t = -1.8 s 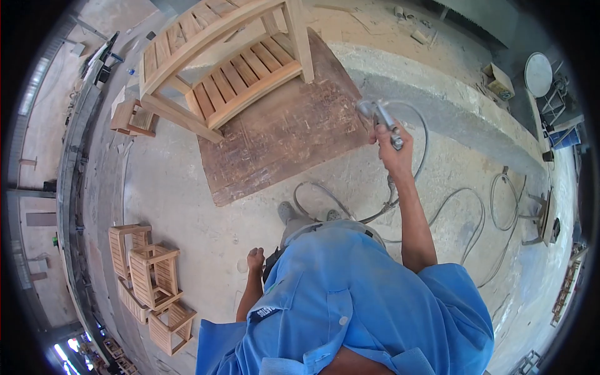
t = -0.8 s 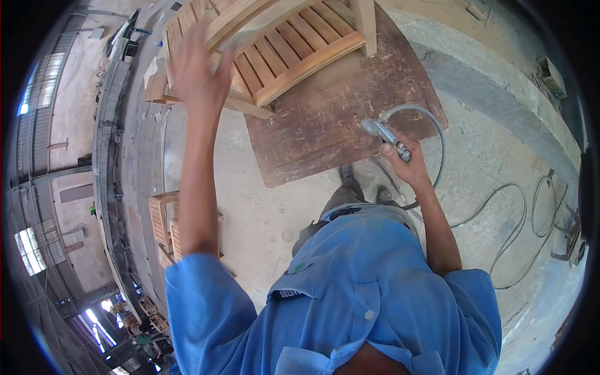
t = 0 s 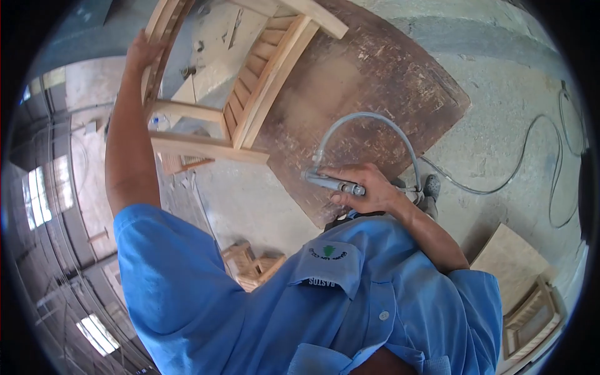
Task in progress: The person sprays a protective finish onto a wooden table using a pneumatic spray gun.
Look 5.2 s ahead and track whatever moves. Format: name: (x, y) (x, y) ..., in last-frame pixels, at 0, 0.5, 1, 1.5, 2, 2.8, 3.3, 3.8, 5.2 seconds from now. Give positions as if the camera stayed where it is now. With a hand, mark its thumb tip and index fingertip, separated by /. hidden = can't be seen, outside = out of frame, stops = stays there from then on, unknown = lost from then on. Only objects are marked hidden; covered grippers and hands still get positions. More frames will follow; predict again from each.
metal spray gun with hose: (333, 183) (432, 105) (423, 114) outside (350, 65) (307, 103) (297, 116) (253, 103) (350, 157)
slatted wooden side table: (230, 75) (224, 58) (226, 55) (226, 56) (207, 60) (211, 67) (231, 74) (237, 68) (257, 77)
worn brown square turntable: (356, 103) (356, 103) (356, 103) (356, 103) (356, 103) (356, 103) (356, 103) (356, 103) (352, 118)
left hand: (166, 41)/(148, 29) (157, 23)/(147, 28) (152, 22)/(153, 24) (154, 25)/(150, 30) (148, 23)/(143, 30) (151, 23)/(149, 24) (161, 27)/(157, 29) (171, 35)/(165, 33) (375, 197)/(354, 183)
right hand: (336, 197)/(326, 168) (430, 125)/(427, 100) (415, 119)/(422, 102) (324, 2)/outside (342, 75)/(350, 60) (300, 107)/(302, 106) (292, 125)/(287, 111) (245, 116)/(248, 103) (348, 170)/(348, 161)

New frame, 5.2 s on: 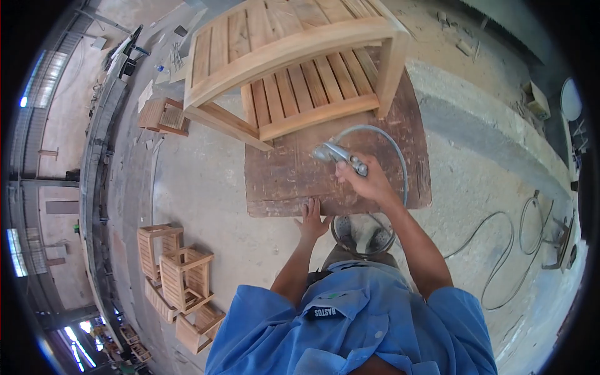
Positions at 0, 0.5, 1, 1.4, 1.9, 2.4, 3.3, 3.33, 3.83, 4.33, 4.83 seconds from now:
metal spray gun with hose: (340, 156) (241, 172) (494, 273) (468, 324) (481, 327) (504, 298) (452, 362) (440, 373) (363, 305) outside (397, 271)
slatted wooden side table: (295, 66) (298, 53) (313, 50) (329, 70) (350, 96) stops
worn brown square turntable: (337, 145) (326, 141) (324, 142) (327, 153) (335, 158) stops
left hand: (330, 217)/(316, 198) (309, 217)/(299, 196) (289, 201)/(275, 185) (310, 236)/(294, 230) (307, 243)/(294, 236) (315, 307)/(314, 307) (293, 319)/(293, 317) (291, 320)/(292, 318) (284, 338)/(285, 335) (280, 317)/(280, 315) (310, 289)/(307, 286)
right hand: (336, 164)/(335, 161) (254, 202)/(244, 153) (485, 308)/(491, 264) (461, 351)/(476, 306) (471, 344)/(486, 310) (490, 313)/(508, 285) (436, 374)/(452, 347) outside/(444, 359) (354, 311)/(362, 296) outside/(383, 365) (391, 285)/(392, 259)

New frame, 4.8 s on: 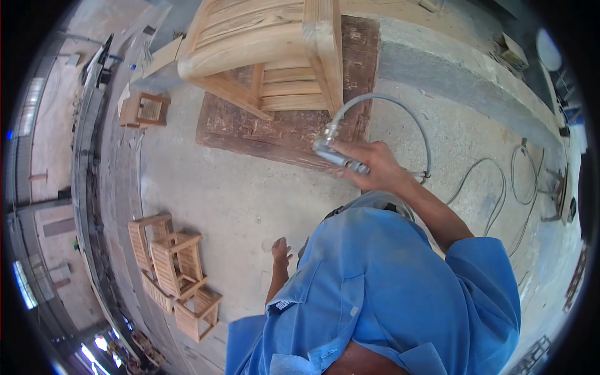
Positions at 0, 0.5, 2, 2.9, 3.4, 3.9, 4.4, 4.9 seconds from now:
metal spray gun with hose: (339, 157) (412, 120) hidden hidden hidden hidden hidden hidden
slatted wooden side table: (272, 52) (272, 52) (273, 24) (241, 32) (166, 178) (116, 218) (103, 195) (101, 168)
left hand: (284, 238)/(282, 237) (291, 215)/(291, 213) (306, 73)/(268, 83) (183, 96)/(191, 101) (140, 288)/(147, 266) (109, 279)/(115, 271) (92, 237)/(98, 232) (88, 197)/(93, 195)
right hand: (337, 176)/(330, 144) (420, 123)/(410, 95) unknown

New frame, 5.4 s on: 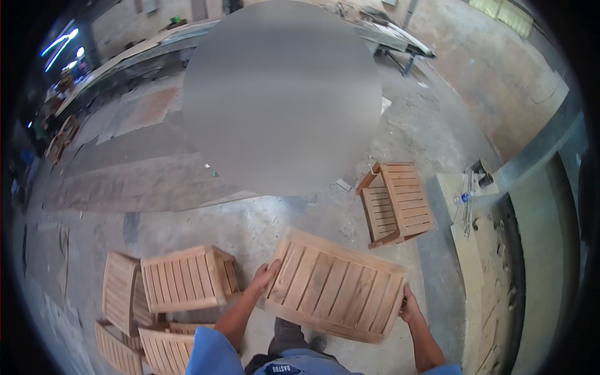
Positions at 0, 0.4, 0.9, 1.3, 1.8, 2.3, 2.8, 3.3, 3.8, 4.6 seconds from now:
slatted wooden side table: (336, 286) (298, 250) (289, 236) (284, 257) stops
left hand: (279, 262)/(273, 268) (251, 244)/(248, 254) (265, 259)/(254, 255) (325, 289)/(322, 283) outside/(371, 369) outside outside unknown
right hand: (408, 282)/(396, 289) (351, 225)/(347, 236) (351, 288)/(350, 289) outside outside outside unknown

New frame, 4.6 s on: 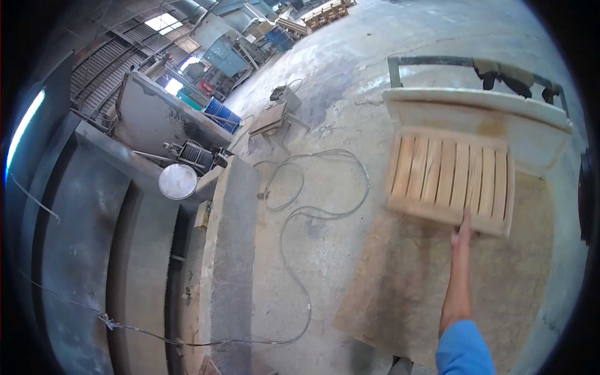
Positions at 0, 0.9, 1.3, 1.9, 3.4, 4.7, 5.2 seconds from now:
metal spray gun with hose: (109, 322) (109, 322) (109, 322) (109, 322) hidden outside outside
slatted wooden side table: (450, 180) (454, 321) (386, 346) outside outside outside outside
left hand: (297, 374)/(293, 368) (392, 323)/(384, 323) outside unknown
right hand: (469, 220)/(464, 219) (496, 315)/(488, 316) (465, 323)/(455, 311) (131, 348)/(143, 344) (93, 323)/(90, 319) outside outside

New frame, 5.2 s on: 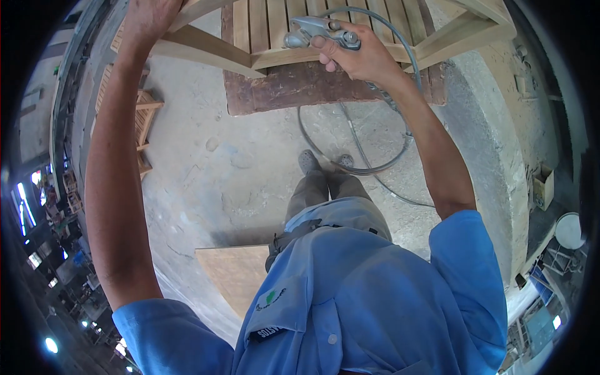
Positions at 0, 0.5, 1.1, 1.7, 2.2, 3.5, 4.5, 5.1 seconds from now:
metal spray gun with hose: (321, 34) (324, 46) (289, 15) (406, 2) outside (347, 76) (462, 102) (437, 29)
slatted wooden side table: (319, 28) (312, 39) (275, 30) (276, 14) (282, 11) (296, 25) (308, 15) (299, 7)
right hand: (309, 37)/(318, 44) (318, 52)/(326, 55) outside/(270, 10) outside/(390, 4) outside (334, 93)/(343, 58) (452, 95)/(449, 93) (416, 34)/(431, 14)

